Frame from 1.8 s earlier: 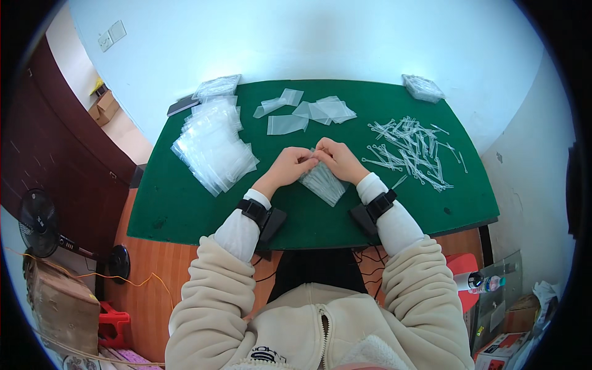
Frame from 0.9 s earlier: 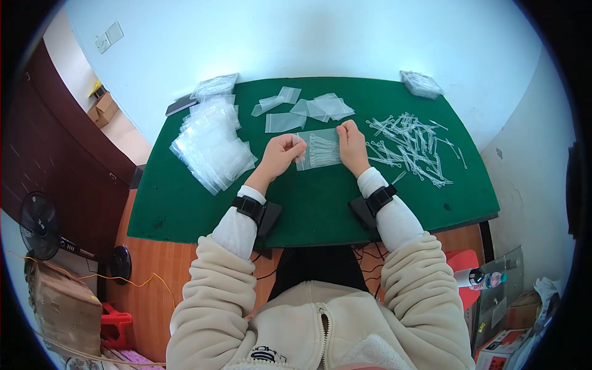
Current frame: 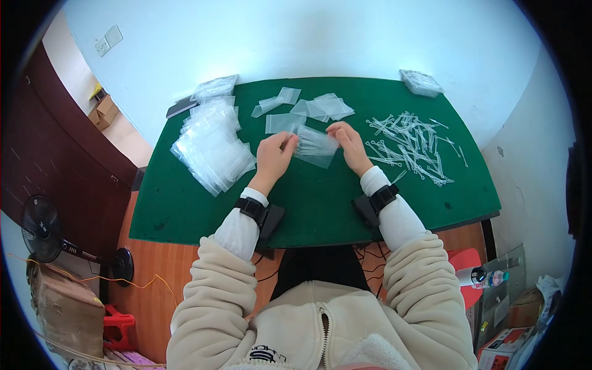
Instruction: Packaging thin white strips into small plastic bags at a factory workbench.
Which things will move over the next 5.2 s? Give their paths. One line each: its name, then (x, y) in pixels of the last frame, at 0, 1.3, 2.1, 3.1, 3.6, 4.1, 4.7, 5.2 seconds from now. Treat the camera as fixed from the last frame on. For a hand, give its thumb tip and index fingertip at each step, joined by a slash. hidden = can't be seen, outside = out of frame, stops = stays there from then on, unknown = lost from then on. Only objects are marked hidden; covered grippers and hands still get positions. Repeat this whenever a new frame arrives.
clear zip bag filled with strips: (315, 146) (321, 181) (328, 174) (304, 187) (237, 175) (234, 170) stops
left hand: (297, 140)/(294, 140) (313, 157)/(312, 161) (308, 165)/(308, 168) (278, 186)/(273, 187) (220, 181)/(205, 175) (236, 170)/(213, 135) unknown
right hand: (336, 127)/(333, 133) (315, 152)/(318, 156) (322, 145)/(324, 149) (313, 165)/(318, 166) (315, 158)/(322, 160) (316, 159)/(324, 161) (363, 140)/(368, 136) (369, 137)/(367, 136)

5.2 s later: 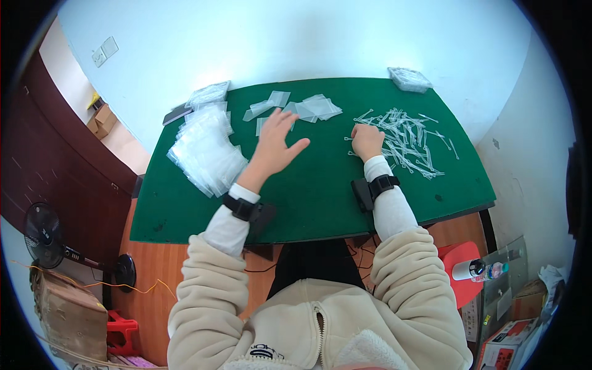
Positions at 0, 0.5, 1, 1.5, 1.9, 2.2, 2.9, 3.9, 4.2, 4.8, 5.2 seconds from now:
bunch of thin white strips: hidden hidden (306, 138) (293, 134) (295, 136) (308, 143) (312, 152) (299, 138) (301, 138) (300, 138) (295, 136)
left hand: (306, 143)/(295, 115) (309, 142)/(314, 138) (307, 143)/(313, 142) (295, 139)/(303, 135) (297, 140)/(305, 138) (307, 145)/(316, 146) (313, 149)/(324, 152) (302, 141)/(310, 142) (303, 142)/(312, 143) (302, 142)/(310, 143) (297, 141)/(306, 141)
right hand: (359, 135)/(357, 135) (314, 140)/(313, 139) (328, 135)/(327, 132) (354, 140)/(357, 138) (323, 138)/(323, 135) (319, 139)/(319, 135) (318, 139)/(318, 135) (364, 140)/(370, 137) (370, 136)/(373, 135) (370, 134)/(373, 135) (333, 131)/(332, 129)

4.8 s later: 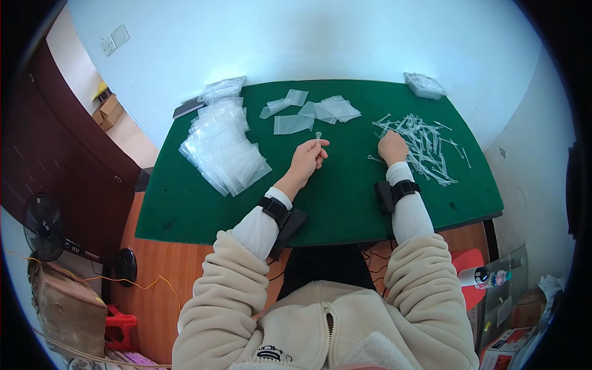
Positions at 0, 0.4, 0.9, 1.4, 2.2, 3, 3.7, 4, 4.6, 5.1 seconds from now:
bunch of thin white strips: (318, 139) (313, 137) (319, 142) (328, 146) (316, 140) (322, 142) (332, 156) (332, 147) (305, 136) (308, 135)
left hand: (320, 143)/(328, 144) (315, 141)/(323, 141) (318, 143)/(328, 145) (327, 147)/(335, 155) (318, 144)/(326, 146) (322, 145)/(331, 149) (333, 148)/(342, 153) (331, 148)/(339, 154) (307, 138)/(315, 140) (311, 139)/(320, 141)
right hand: (385, 138)/(388, 139) (351, 133)/(350, 131) (331, 156)/(330, 152) (333, 147)/(336, 141) (383, 156)/(386, 151) (344, 139)/(342, 133) (339, 142)/(336, 137) (338, 144)/(334, 139) (356, 158)/(357, 157) (360, 151)/(359, 148)

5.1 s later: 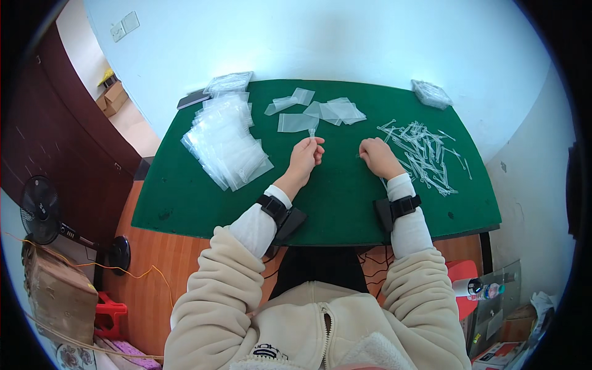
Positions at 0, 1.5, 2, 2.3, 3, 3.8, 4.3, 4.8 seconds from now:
bunch of thin white strips: (312, 135) (335, 152) (336, 147) (319, 136) (316, 137) (316, 135) (324, 142) (336, 150)
left hand: (314, 139)/(323, 142) (337, 151)/(346, 157) (335, 152)/(343, 158) (324, 144)/(331, 149) (318, 144)/(325, 145) (319, 143)/(327, 144) (324, 148)/(331, 151) (334, 154)/(342, 159)
right hand: (362, 155)/(362, 152) (346, 141)/(345, 139) (344, 144)/(341, 141) (363, 140)/(364, 139) (394, 165)/(398, 157) (352, 150)/(353, 150) (338, 164)/(337, 160) (344, 148)/(345, 137)

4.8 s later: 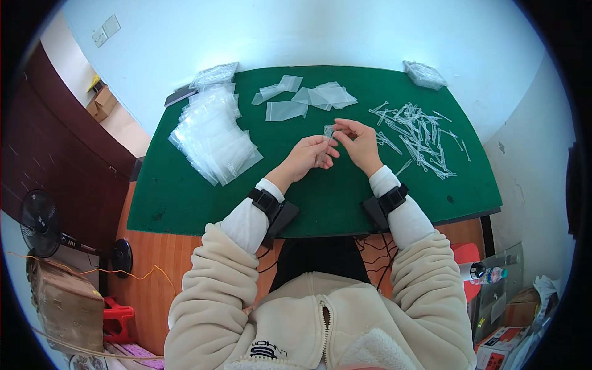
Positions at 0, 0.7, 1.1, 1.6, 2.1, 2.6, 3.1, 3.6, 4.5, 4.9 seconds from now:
bunch of thin white strips: (327, 136) (329, 134) (330, 135) (313, 123) (310, 121) (305, 118) (328, 133) stops
thin white looped strip: hidden hidden hidden (366, 135) (365, 132) (332, 142) hidden hidden hidden hidden
left hand: (326, 140)/(335, 145) (327, 140)/(335, 146) (328, 142)/(337, 145) (314, 130)/(322, 132) (311, 128)/(318, 132) (307, 126)/(314, 128) (325, 139)/(332, 144) (328, 139)/(336, 143) stops
right hand: (336, 133)/(336, 122) (336, 135)/(336, 131) (337, 135)/(338, 132) (381, 125)/(381, 122) (375, 132)/(375, 132) (342, 141)/(342, 139) (339, 134)/(340, 127) (340, 129)/(340, 117) (338, 133)/(338, 127) (338, 133)/(337, 123)

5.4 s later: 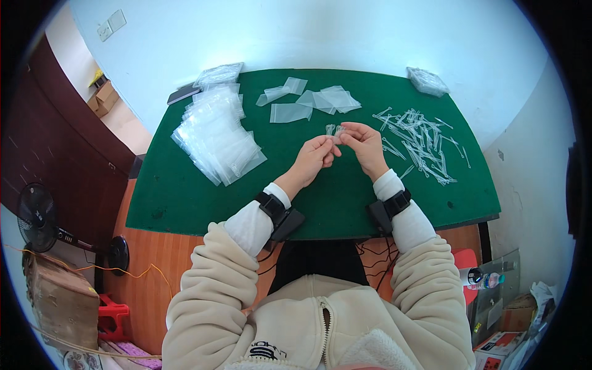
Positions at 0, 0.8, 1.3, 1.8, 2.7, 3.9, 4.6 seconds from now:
bunch of thin white strips: (333, 134) (333, 132) (328, 130) (322, 127) (334, 135) stops
thin white looped strip: hidden hidden (369, 144) (350, 136) hidden hidden hidden
right hand: (343, 136)/(341, 125) (346, 135)/(345, 125) (387, 144)/(386, 143) (352, 136)/(349, 127) (344, 135)/(344, 129) stops

